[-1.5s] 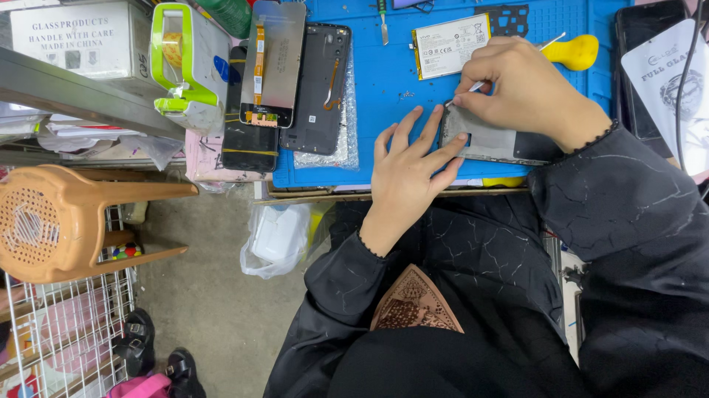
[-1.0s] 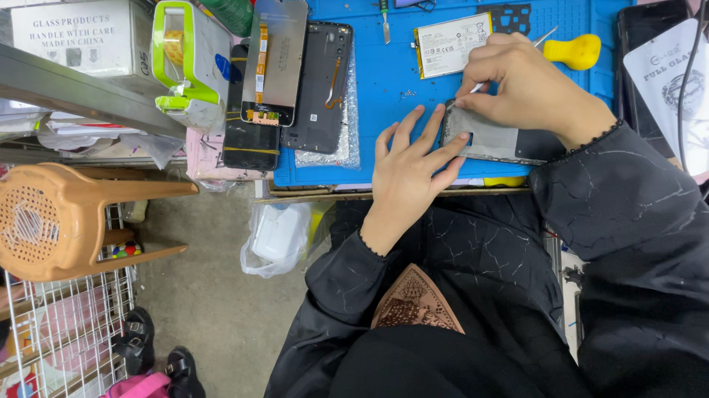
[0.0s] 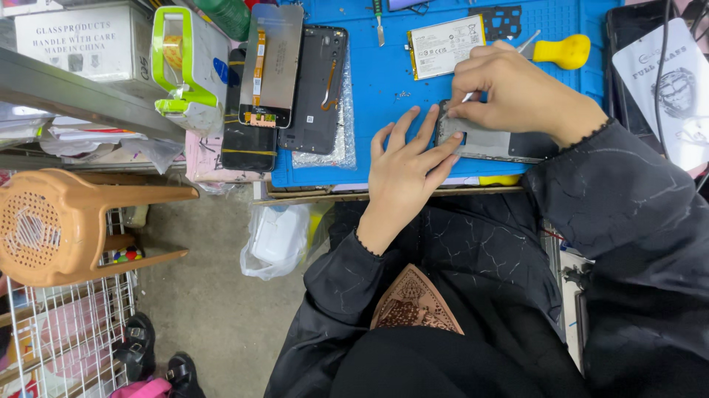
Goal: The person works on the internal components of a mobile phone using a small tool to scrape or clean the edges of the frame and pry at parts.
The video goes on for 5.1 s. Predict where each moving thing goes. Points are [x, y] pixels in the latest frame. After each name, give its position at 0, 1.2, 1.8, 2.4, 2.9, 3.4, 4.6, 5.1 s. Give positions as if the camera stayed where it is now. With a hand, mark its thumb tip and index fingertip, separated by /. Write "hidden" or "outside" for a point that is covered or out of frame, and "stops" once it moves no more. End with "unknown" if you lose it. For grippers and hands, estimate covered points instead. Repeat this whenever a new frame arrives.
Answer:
thin metal pry tool: [494, 72] [488, 55] [479, 69] [481, 54] [479, 53] [475, 62] [485, 65] [525, 89]
left hand: [457, 158]/[459, 136] [456, 158]/[459, 135] [455, 158]/[457, 136] [453, 158]/[456, 136] [453, 158]/[456, 135] [453, 159]/[456, 136] [454, 159]/[459, 139] [443, 154]/[449, 138]
right hand: [455, 118]/[461, 115] [451, 96]/[457, 92] [451, 115]/[457, 110] [448, 104]/[453, 100] [449, 106]/[453, 103] [450, 108]/[455, 106] [450, 111]/[457, 106] [489, 104]/[501, 96]

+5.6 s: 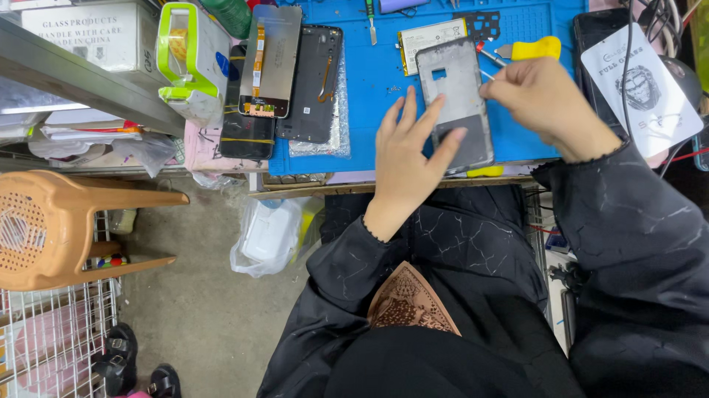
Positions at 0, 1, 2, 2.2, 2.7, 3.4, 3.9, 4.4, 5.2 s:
gray phone midframe: [454, 105] [450, 140] stops
thin metal pry tool: [521, 97] [540, 135] [536, 127] [537, 127] [531, 127] [533, 125] [531, 132] [527, 123] [528, 123]
left hand: [460, 135]/[439, 95] [471, 174]/[488, 122] [467, 169]/[487, 118] [466, 170]/[486, 117] stops
right hand: [486, 90]/[493, 103] [514, 123]/[505, 107] [513, 121]/[503, 103] [512, 118]/[500, 101] [502, 119]/[489, 93] [500, 116]/[486, 90] [503, 116]/[503, 106] [491, 107]/[493, 105] [493, 106]/[497, 106]

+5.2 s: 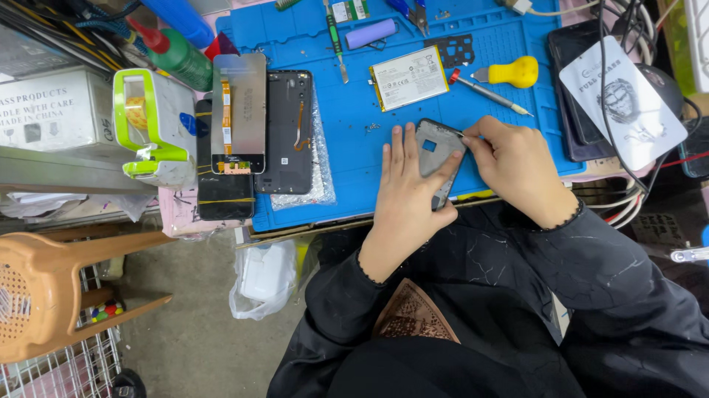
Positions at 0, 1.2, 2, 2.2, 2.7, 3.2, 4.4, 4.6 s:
gray phone midframe: [428, 171] [423, 170] [425, 169] [424, 171] [425, 171] [411, 172] stops
thin metal pry tool: [505, 151] [499, 144] [471, 106] [468, 103] [469, 99] [492, 127] [494, 139] [485, 127]
left hand: [448, 204]/[460, 151] [445, 203]/[455, 151] [446, 202]/[457, 150] [447, 203]/[457, 150] [443, 202]/[456, 150] [417, 207]/[451, 173] stops
right hand: [468, 137]/[472, 136] [459, 132]/[461, 130] [433, 121]/[431, 113] [433, 123]/[432, 117] [429, 118]/[430, 113] [461, 133]/[449, 125] [442, 128]/[442, 124] [440, 130]/[443, 128]

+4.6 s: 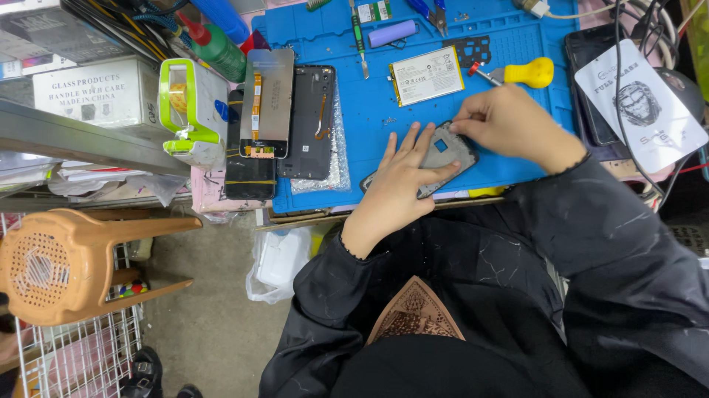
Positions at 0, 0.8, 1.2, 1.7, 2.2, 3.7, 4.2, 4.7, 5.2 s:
gray phone midframe: [421, 164] [420, 163] [419, 161] [418, 161] [419, 163] [428, 147] [434, 149] [435, 145] [445, 116]
thin metal pry tool: [501, 126] [507, 153] [504, 156] [493, 154] [499, 128] [545, 163] [536, 178] [521, 198] [527, 196]
left hand: [426, 200]/[460, 168] [426, 198]/[460, 166] [428, 198]/[460, 165] [429, 198]/[457, 166] [432, 198]/[461, 166] [440, 186]/[475, 158] [442, 181]/[450, 121] [442, 147]/[450, 116] [440, 124]/[446, 113]
right hand: [457, 127]/[459, 126] [475, 141]/[463, 125] [473, 141]/[465, 127] [466, 136]/[454, 120] [464, 127]/[458, 117] [518, 154]/[518, 145] [501, 167]/[505, 159] [489, 184]/[494, 179] [495, 179]/[497, 175]

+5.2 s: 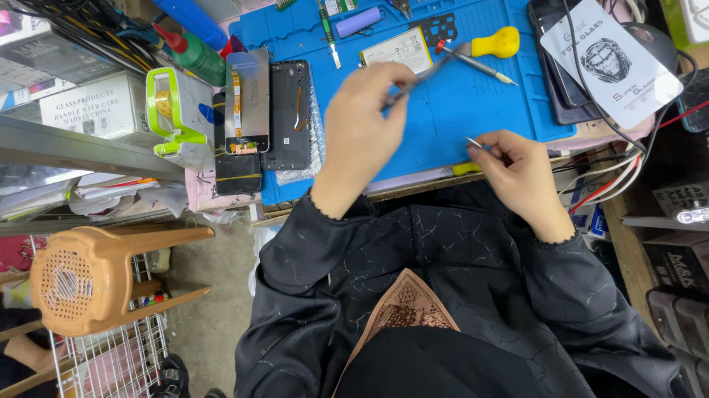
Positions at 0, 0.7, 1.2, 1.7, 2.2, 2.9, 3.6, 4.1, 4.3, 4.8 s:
gray phone midframe: [405, 88] [403, 124] [411, 129] stops
thin metal pry tool: [505, 163] [495, 117] [497, 103] [480, 114] [482, 111] [476, 108] [480, 102] [494, 107] [479, 104] [494, 105]
left hand: [403, 97]/[406, 86] [377, 144]/[363, 128] [430, 173]/[417, 126] [428, 169]/[419, 124] stops
right hand: [472, 150]/[474, 146] [463, 114]/[463, 116] [464, 111]/[469, 95] [443, 110]/[436, 105] [451, 112]/[440, 104] [446, 112]/[433, 104] [443, 111]/[430, 105] [456, 117]/[436, 107] [446, 117]/[425, 105] [454, 117]/[433, 106]

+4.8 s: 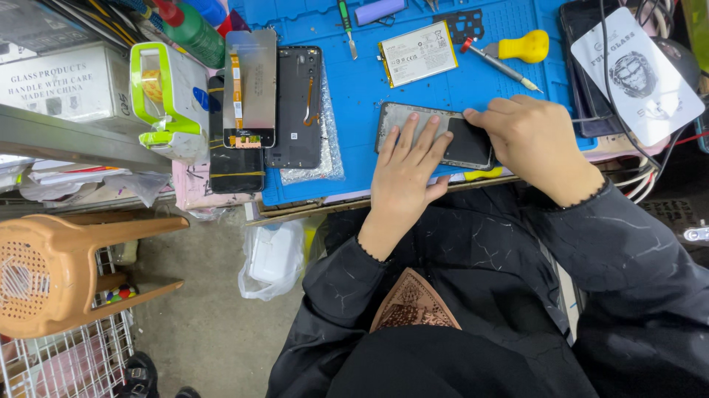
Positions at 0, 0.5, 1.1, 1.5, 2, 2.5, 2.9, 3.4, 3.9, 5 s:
thin metal pry tool: [532, 118] [522, 117] [500, 109] [491, 105] [544, 124] [526, 127] [495, 127] [516, 132] [502, 126] [498, 119]
right hand: [486, 127]/[464, 113] [476, 126]/[457, 112] [460, 117]/[445, 108] [454, 116]/[439, 105] [501, 128]/[499, 116] [482, 121]/[479, 114] [464, 119]/[456, 112] [478, 122]/[471, 117] [466, 118]/[461, 114] [460, 116]/[454, 110]

